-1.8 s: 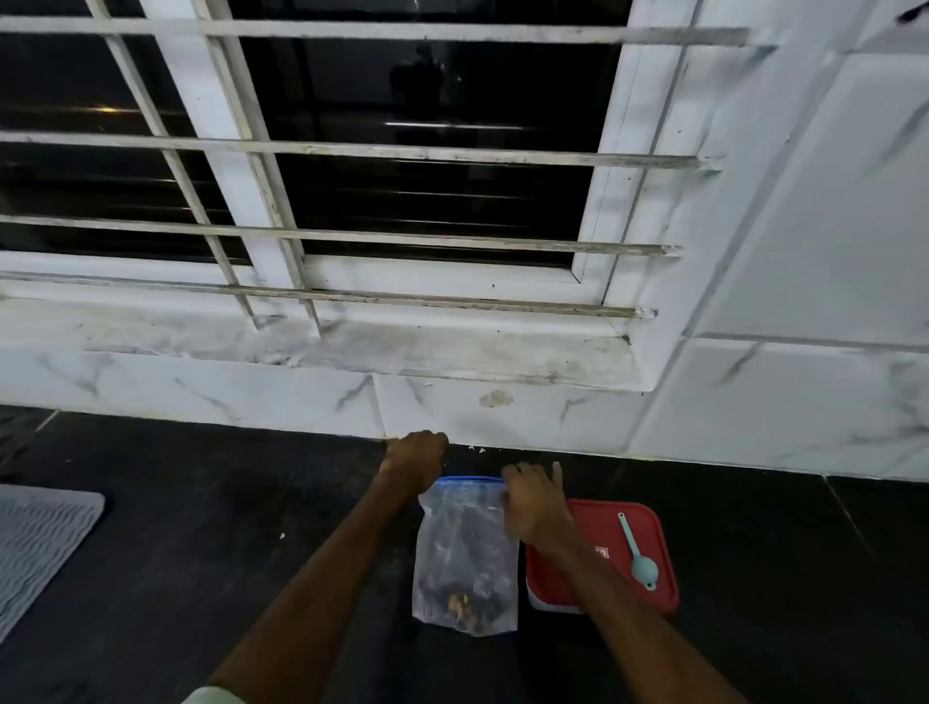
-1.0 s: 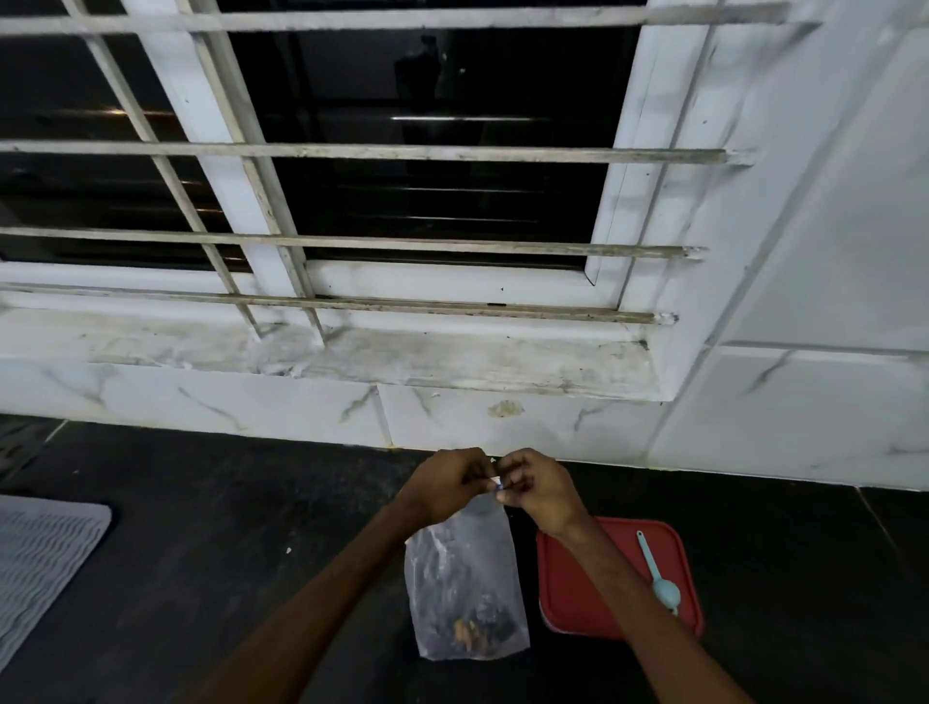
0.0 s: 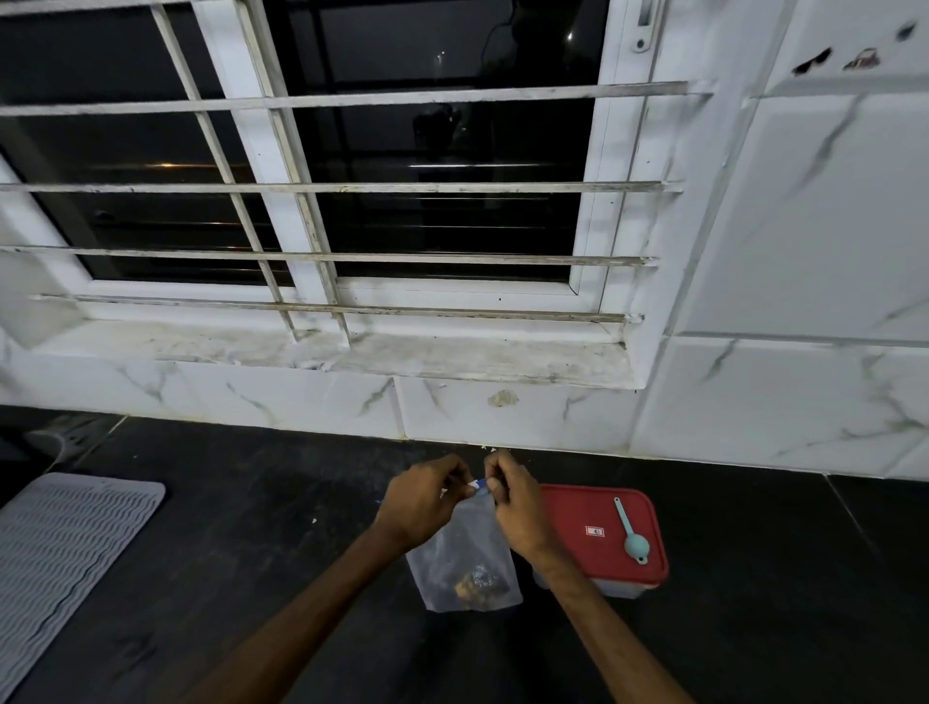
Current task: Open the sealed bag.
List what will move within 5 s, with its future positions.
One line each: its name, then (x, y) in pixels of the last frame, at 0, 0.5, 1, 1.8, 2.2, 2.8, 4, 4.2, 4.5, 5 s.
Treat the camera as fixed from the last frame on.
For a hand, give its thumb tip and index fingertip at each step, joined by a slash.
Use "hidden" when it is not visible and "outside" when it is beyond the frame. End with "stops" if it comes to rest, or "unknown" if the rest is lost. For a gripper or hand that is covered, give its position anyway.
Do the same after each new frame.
clear zip bag with blue seal: (463, 552) (471, 548) (469, 552) (470, 590) (449, 586) (457, 582) (440, 546) (442, 538) (452, 553) (441, 559)
left hand: (474, 485)/(470, 480) (411, 543)/(409, 531) (454, 514)/(452, 519) (468, 543)/(466, 502) (420, 527)/(431, 548) (442, 521)/(436, 532) (421, 527)/(441, 520) (416, 530)/(440, 522) (456, 531)/(430, 505) (415, 518)/(420, 538)
right hand: (499, 488)/(487, 483) (506, 473)/(507, 475) (501, 477)/(508, 482) (474, 516)/(474, 522) (463, 539)/(462, 536) (470, 529)/(464, 551) (449, 521)/(463, 488) (470, 519)/(467, 527) (463, 510)/(457, 514) (437, 523)/(456, 493)

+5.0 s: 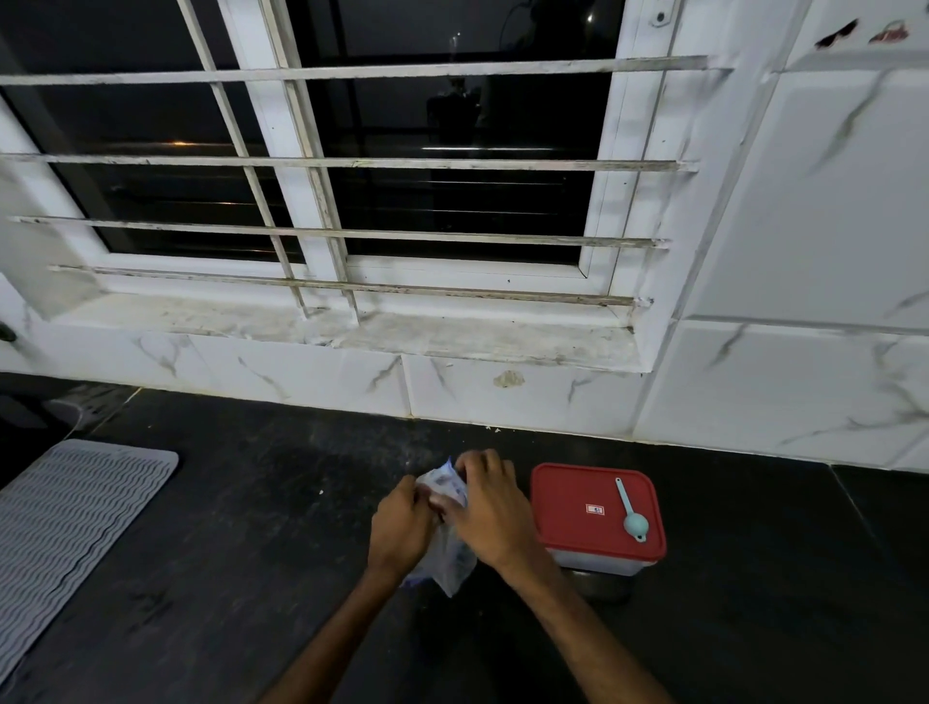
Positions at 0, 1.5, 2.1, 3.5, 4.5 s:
clear zip bag with blue seal: (444, 528) (439, 496) (438, 483) (433, 519) (424, 521)
left hand: (420, 489)/(424, 508) (417, 487)/(418, 470) (415, 468)/(423, 474) (410, 495)/(411, 486) (418, 518)/(402, 508)
right hand: (441, 494)/(460, 466) (458, 508)/(463, 494) (448, 466)/(466, 468) (453, 512)/(450, 497) (437, 535)/(440, 489)

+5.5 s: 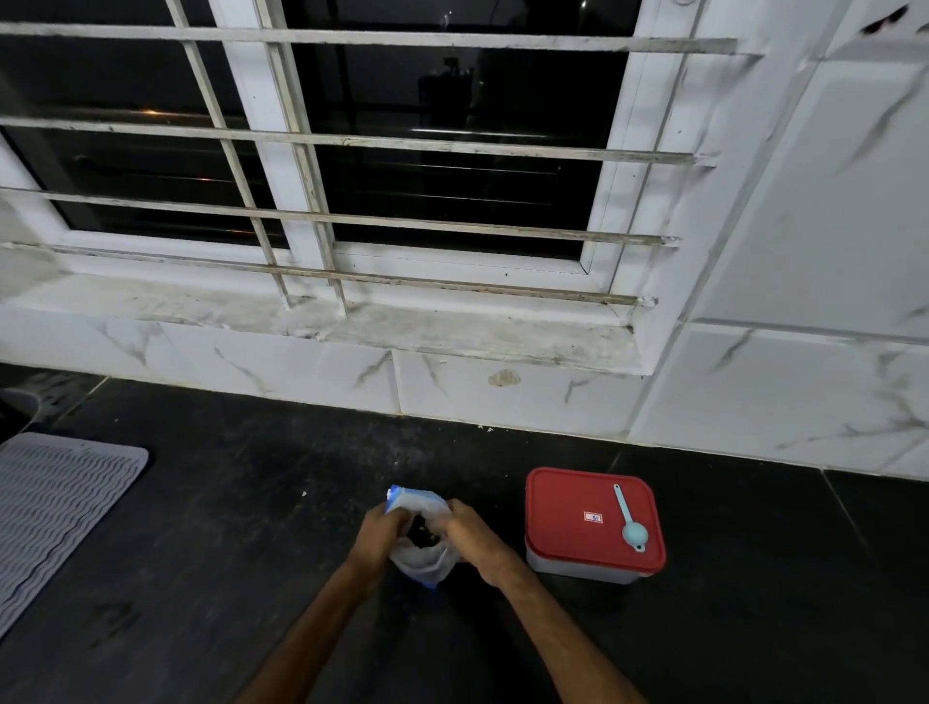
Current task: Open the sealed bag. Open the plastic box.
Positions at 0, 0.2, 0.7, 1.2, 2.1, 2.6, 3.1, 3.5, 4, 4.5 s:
clear zip bag with blue seal: (421, 537) (427, 536) (431, 529) (427, 536) (424, 531) (420, 554) (405, 556) stops
red box lid: (595, 520) (595, 520) (595, 520) (595, 520) (595, 520) (595, 520) (595, 520) (595, 520) (595, 520) (589, 546)
clear plastic box: (589, 568) (589, 568) (589, 568) (589, 568) (589, 568) (589, 568) (589, 568) (589, 568) (589, 568) (582, 587)
light blue measuring scoop: (630, 524) (630, 524) (630, 524) (630, 524) (630, 524) (630, 524) (630, 524) (629, 506) (710, 596) (721, 608)
left hand: (409, 517)/(423, 515) (417, 519)/(426, 513) (426, 511)/(422, 501) (416, 518)/(401, 497) (402, 521)/(388, 493) (419, 540)/(403, 481) (499, 521)/(487, 465) (565, 568)/(557, 488) (551, 595)/(550, 530) (547, 614)/(499, 496)
right hand: (428, 528)/(426, 520) (444, 518)/(438, 518) (433, 518)/(447, 515) (446, 525)/(449, 513) (443, 524)/(454, 517) (440, 536)/(462, 506) (575, 497)/(579, 486) (638, 528)/(639, 498) (711, 616)/(717, 603) (537, 585)/(557, 523)

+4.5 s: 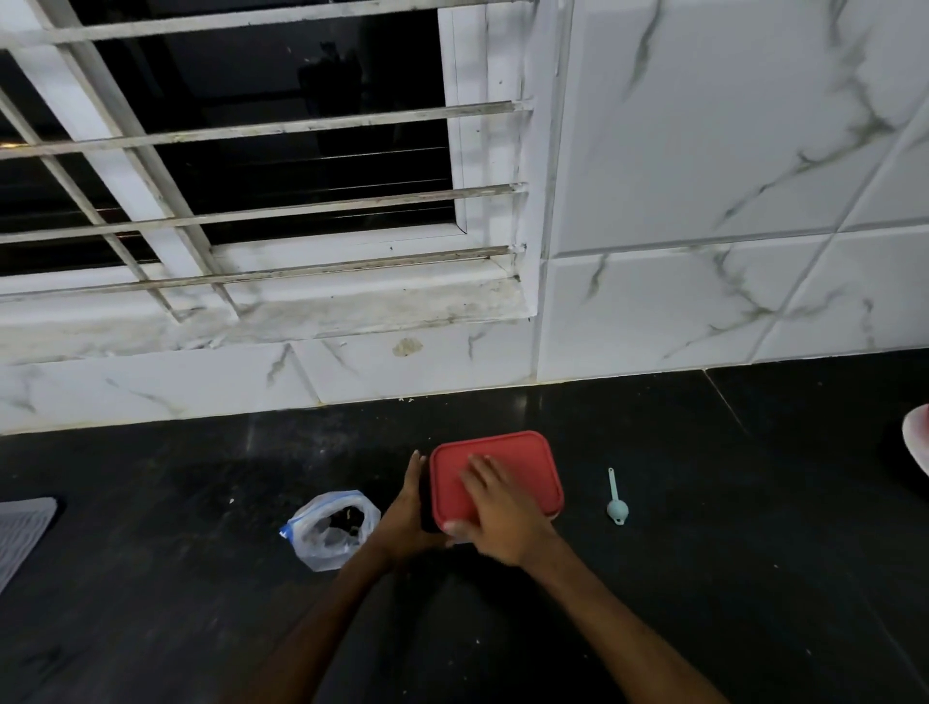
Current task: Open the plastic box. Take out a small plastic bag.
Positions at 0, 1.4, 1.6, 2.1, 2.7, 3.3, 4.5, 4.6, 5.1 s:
red box lid: (496, 478) (532, 421) (588, 395) (559, 428) (552, 435) stops
small clear plastic bag: hidden (459, 509) (459, 509) (459, 509) (459, 509) (458, 506) (423, 481) (410, 480) (399, 486)
left hand: (463, 544)/(411, 454) (464, 558)/(432, 474) (463, 561)/(414, 472) (465, 513)/(428, 450) (487, 550)/(433, 454) (480, 544)/(431, 457) (410, 478)/(404, 481) (416, 486)/(403, 453) (421, 486)/(405, 451)
right hand: (445, 520)/(464, 464) (552, 366)/(537, 383) (645, 350)/(617, 357) (592, 436)/(590, 439) (469, 523)/(465, 515) (469, 513)/(474, 510) (438, 464)/(438, 458) (426, 469)/(426, 464) (414, 465)/(405, 469)

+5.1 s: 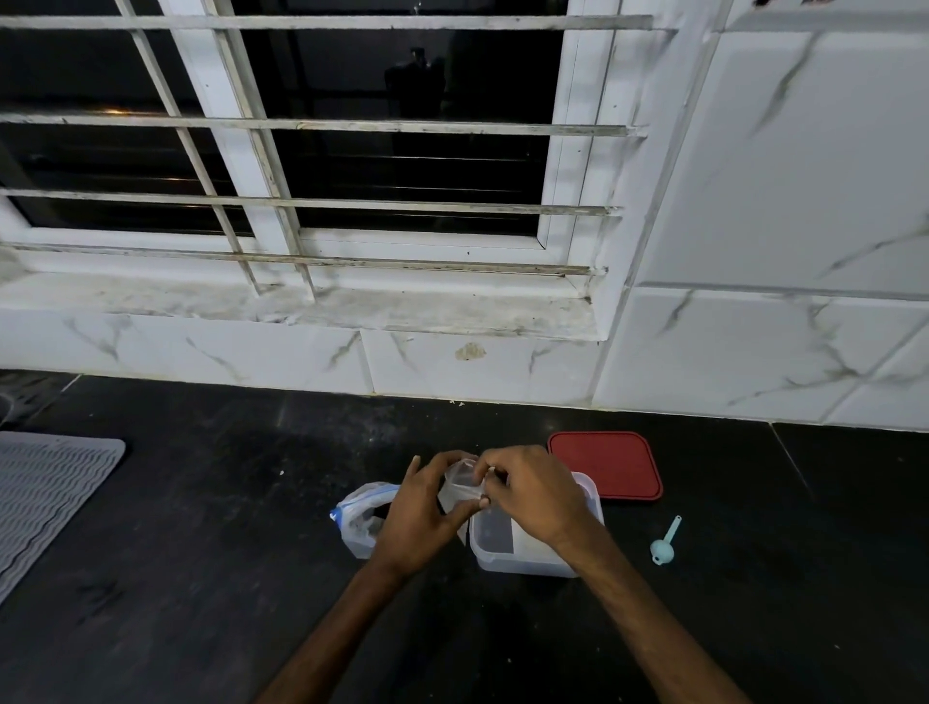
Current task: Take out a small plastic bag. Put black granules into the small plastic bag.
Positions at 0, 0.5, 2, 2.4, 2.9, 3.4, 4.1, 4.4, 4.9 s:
light blue measuring scoop: (666, 544) (666, 544) (660, 549) (653, 544) (647, 565) (653, 576) (662, 586) (630, 521) (397, 512)
small clear plastic bag: (463, 489) (479, 499) (473, 578) (467, 577) (469, 583) (466, 573) (468, 578) (462, 585) (462, 585)
left hand: (489, 494)/(472, 456) (509, 511)/(485, 450) (520, 599)/(468, 540) (513, 610)/(449, 531) (491, 609)/(439, 538) (494, 596)/(451, 534) (522, 622)/(462, 526) (492, 572)/(450, 503) (368, 525)/(310, 529)
right hand: (481, 472)/(470, 474) (472, 492)/(480, 471) (669, 551)/(644, 517) (672, 546)/(655, 532) (656, 551)/(657, 540) (668, 589)/(659, 577) (656, 608)/(647, 576) (624, 534)/(620, 505) (409, 516)/(400, 493)

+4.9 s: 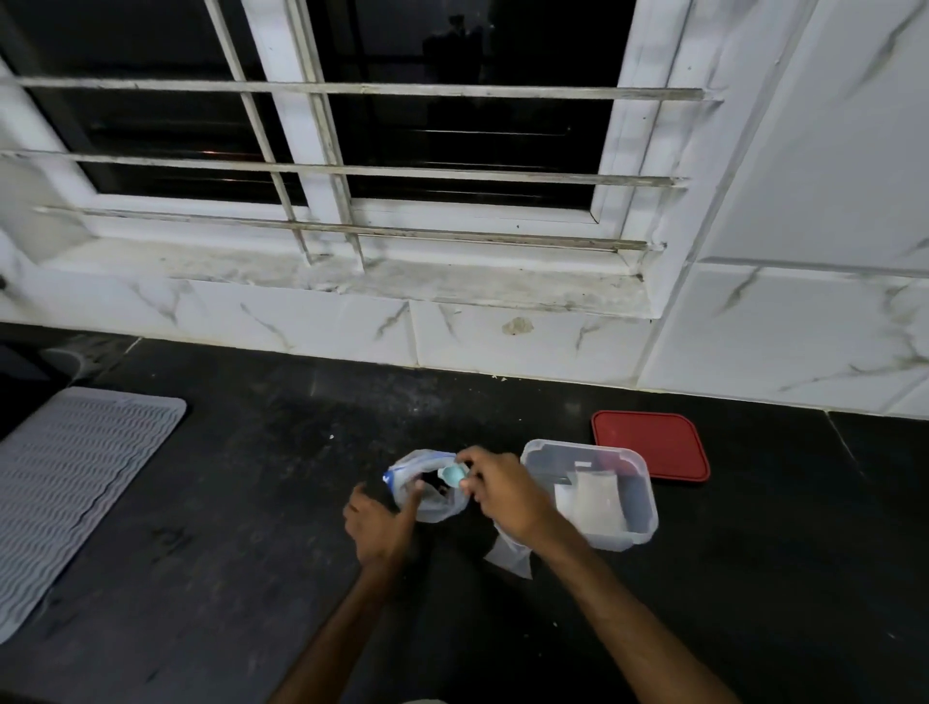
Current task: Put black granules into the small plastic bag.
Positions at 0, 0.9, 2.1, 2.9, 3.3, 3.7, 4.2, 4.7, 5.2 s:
light blue measuring scoop: (456, 475) (443, 478) (523, 505) (515, 520) (515, 495) (480, 486) (446, 477) (434, 474) (519, 505)
left hand: (421, 488)/(364, 489) (409, 480)/(399, 478) (546, 559)/(495, 509) (537, 550)/(509, 520) (505, 532)/(469, 500) (431, 478)/(413, 487) (416, 484)/(419, 477) (413, 474)/(404, 466) (510, 550)/(485, 508)
right hand: (464, 480)/(454, 458) (445, 483)/(446, 499) (536, 508)/(537, 522) (524, 520)/(525, 519) (528, 497)/(527, 509) (449, 478)/(456, 474) (454, 479)/(453, 492) (450, 478)/(448, 489) (538, 512)/(534, 521)

